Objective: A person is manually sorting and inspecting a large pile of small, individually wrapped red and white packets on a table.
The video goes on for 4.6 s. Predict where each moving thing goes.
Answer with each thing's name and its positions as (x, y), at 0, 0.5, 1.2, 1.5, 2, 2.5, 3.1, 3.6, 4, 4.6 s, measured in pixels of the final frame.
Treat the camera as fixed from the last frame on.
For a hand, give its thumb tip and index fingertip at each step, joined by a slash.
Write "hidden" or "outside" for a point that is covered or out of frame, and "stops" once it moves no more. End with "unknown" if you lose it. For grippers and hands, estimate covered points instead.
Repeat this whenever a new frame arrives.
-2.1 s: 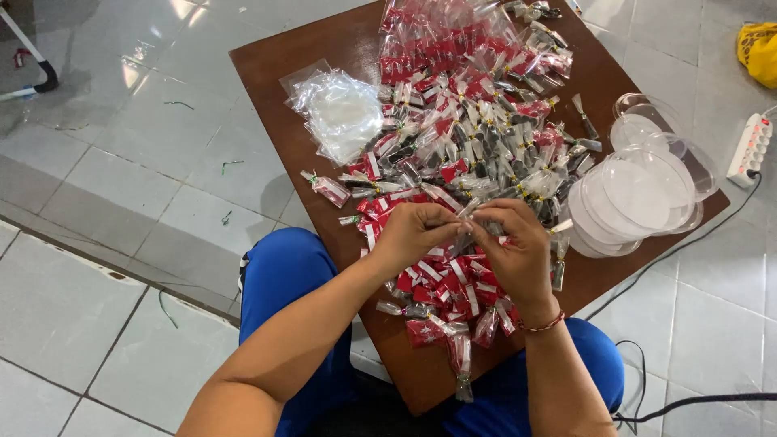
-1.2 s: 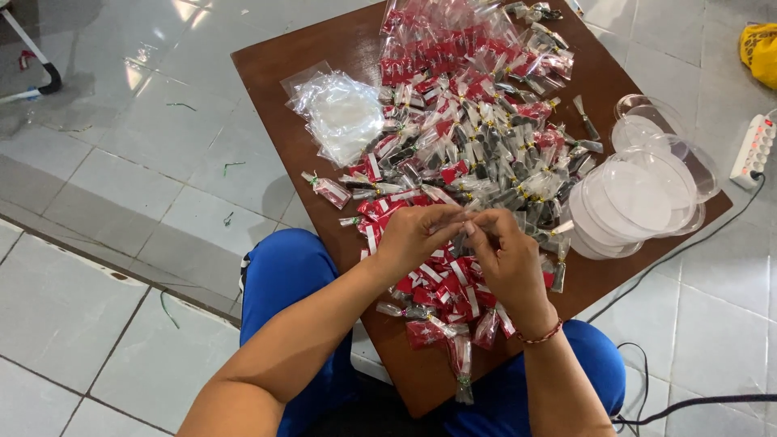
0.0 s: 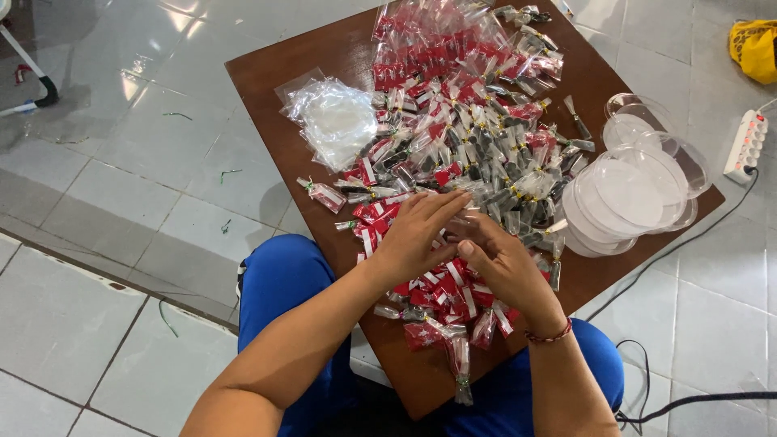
small clear plastic bag: (459, 218) (455, 216) (449, 213) (446, 216) (422, 191) (426, 195) (435, 202) (442, 208) (453, 220) (460, 231)
small red and white packet: hidden hidden hidden hidden hidden hidden (470, 205) (460, 211) (448, 219) hidden
left hand: (458, 248)/(469, 199) (450, 234)/(467, 192) (446, 220)/(465, 191) (441, 219)/(458, 189) (430, 203)/(422, 164) (436, 208)/(428, 168) (440, 213)/(435, 173) (441, 215)/(440, 176) (443, 218)/(453, 185) (455, 222)/(471, 202)
right hand: (455, 236)/(441, 212) (476, 228)/(447, 201) (520, 224)/(451, 205) (516, 215)/(450, 211) (473, 228)/(470, 220) (439, 248)/(446, 235) (484, 216)/(483, 203) (472, 218)/(476, 203) (462, 227)/(474, 211) (460, 232)/(466, 208)

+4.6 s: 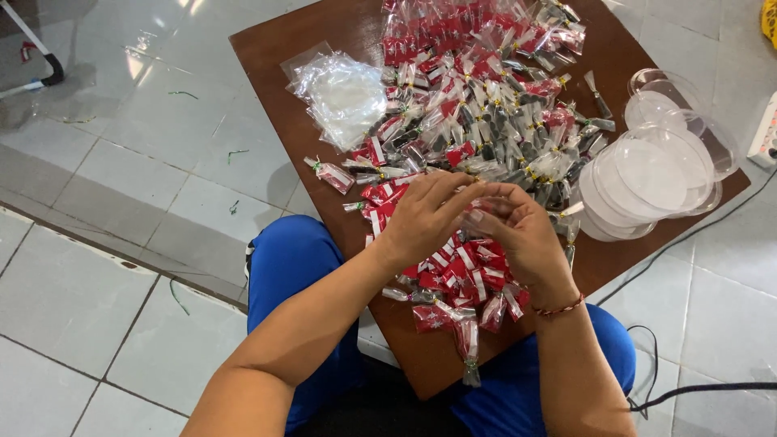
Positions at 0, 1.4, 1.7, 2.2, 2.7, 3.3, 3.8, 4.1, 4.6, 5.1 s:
small clear plastic bag: (472, 214) (479, 218) (480, 222) (485, 219) (486, 208) (451, 165) (455, 169) (464, 175) (472, 182) (475, 186)
small red and white packet: hidden (476, 220) (476, 221) (477, 222) (476, 217) (449, 167) (451, 173) (454, 181) (459, 187) (461, 193)
small red and white packet: hidden hidden hidden hidden hidden hidden hidden (507, 189) (531, 173) (507, 180)
left hand: (467, 204)/(485, 183) (473, 215)/(478, 201) (474, 221)/(481, 207) (474, 214)/(477, 201) (472, 210)/(474, 202) (438, 165)/(440, 160) (441, 170)/(443, 165) (446, 175)/(448, 169) (453, 182)/(454, 175) (456, 188)/(457, 179)
right hand: (472, 214)/(478, 190) (487, 218)/(489, 210) (480, 229)/(487, 216) (484, 225)/(488, 211) (494, 203)/(488, 200) (468, 224)/(473, 219) (460, 233)/(463, 221) (509, 197)/(513, 190) (534, 186)/(550, 164) (516, 189)/(527, 180)

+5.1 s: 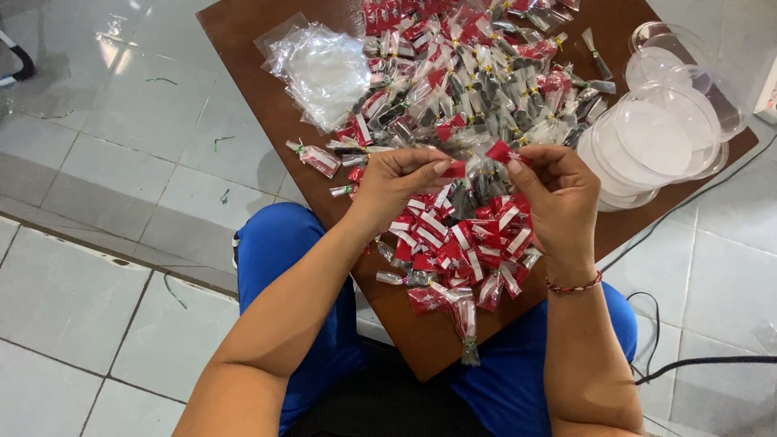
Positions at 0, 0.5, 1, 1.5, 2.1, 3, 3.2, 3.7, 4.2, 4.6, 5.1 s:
small clear plastic bag: (467, 161) (471, 162) (481, 181) (478, 184) (478, 196) (470, 197) (469, 196) (471, 194) (474, 191) (461, 172) (439, 135)
small red and white packet: (453, 170) (453, 170) (462, 185) (463, 191) hidden hidden hidden hidden hidden hidden hidden
small red and white packet: (501, 153) (495, 159) (483, 170) (479, 178) (470, 189) (465, 194) (465, 194) (470, 191) (470, 188) (460, 171) (433, 133)
left hand: (446, 165)/(447, 155) (447, 165)/(449, 154) (459, 179)/(461, 168) (459, 189)/(462, 177) (463, 200)/(468, 187) (464, 211)/(471, 188) (467, 208)/(475, 188) (463, 202)/(469, 186) (467, 196)/(474, 173) (447, 173)/(451, 154) (423, 141)/(420, 125)
right hand: (511, 162)/(523, 152) (503, 166)/(516, 155) (495, 171)/(514, 153) (487, 182)/(492, 159) (481, 197)/(492, 177) (479, 195)/(480, 185) (478, 196)/(481, 186) (482, 197)/(479, 180) (482, 198)/(481, 180) (503, 172)/(496, 161) (437, 206)/(435, 192)

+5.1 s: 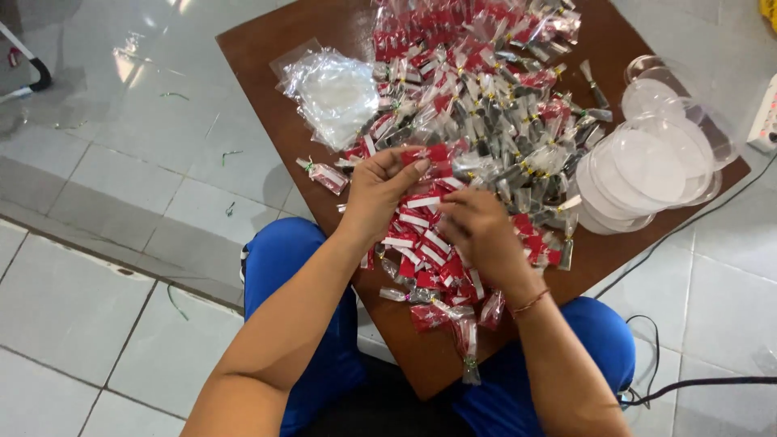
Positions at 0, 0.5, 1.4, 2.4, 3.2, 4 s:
small clear plastic bag: (442, 158) (439, 160) (453, 179) (476, 202) (477, 209) (473, 213)
small red and white packet: (436, 155) (436, 156) (451, 175) hidden hidden hidden
small red and white packet: hidden hidden (511, 173) (487, 189) (482, 196) (472, 202)
left hand: (427, 163)/(424, 148) (422, 166)/(420, 152) (438, 179)/(436, 165) (457, 197)/(459, 186) (463, 205)/(468, 191) (466, 213)/(468, 206)
right hand: (438, 225)/(437, 211) (437, 226)/(435, 211) (522, 184)/(530, 171) (499, 194)/(512, 183) (489, 200)/(489, 186) (482, 211)/(485, 193)

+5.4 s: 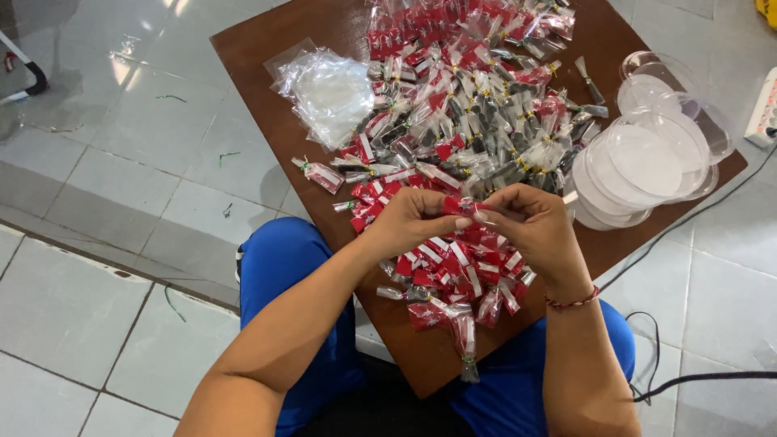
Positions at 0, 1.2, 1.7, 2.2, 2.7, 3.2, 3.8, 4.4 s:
left hand: (464, 224)/(468, 217) (458, 211)/(464, 206) (451, 206)/(455, 201) (462, 214)/(464, 204) (468, 225)/(470, 207) (462, 214)/(463, 195) (463, 226)/(466, 198) (469, 231)/(470, 196)

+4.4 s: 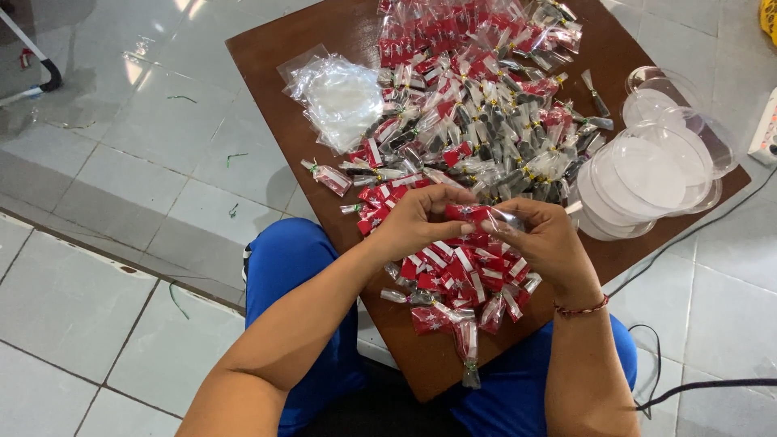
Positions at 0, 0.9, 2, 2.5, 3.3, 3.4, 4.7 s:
small clear plastic bag: (481, 221) (479, 224) (467, 205) (471, 216) (475, 221) stops
left hand: (474, 235)/(476, 201) (470, 234)/(472, 221) (472, 222)/(467, 194) (468, 221)/(469, 209) (468, 221)/(471, 211) (467, 221)/(470, 212) (461, 210)/(466, 204)
right hand: (480, 222)/(479, 218) (484, 224)/(481, 217) (484, 207)/(486, 197) (479, 216)/(479, 209) (480, 218)/(481, 205) (477, 220)/(479, 202) (505, 211)/(498, 202)

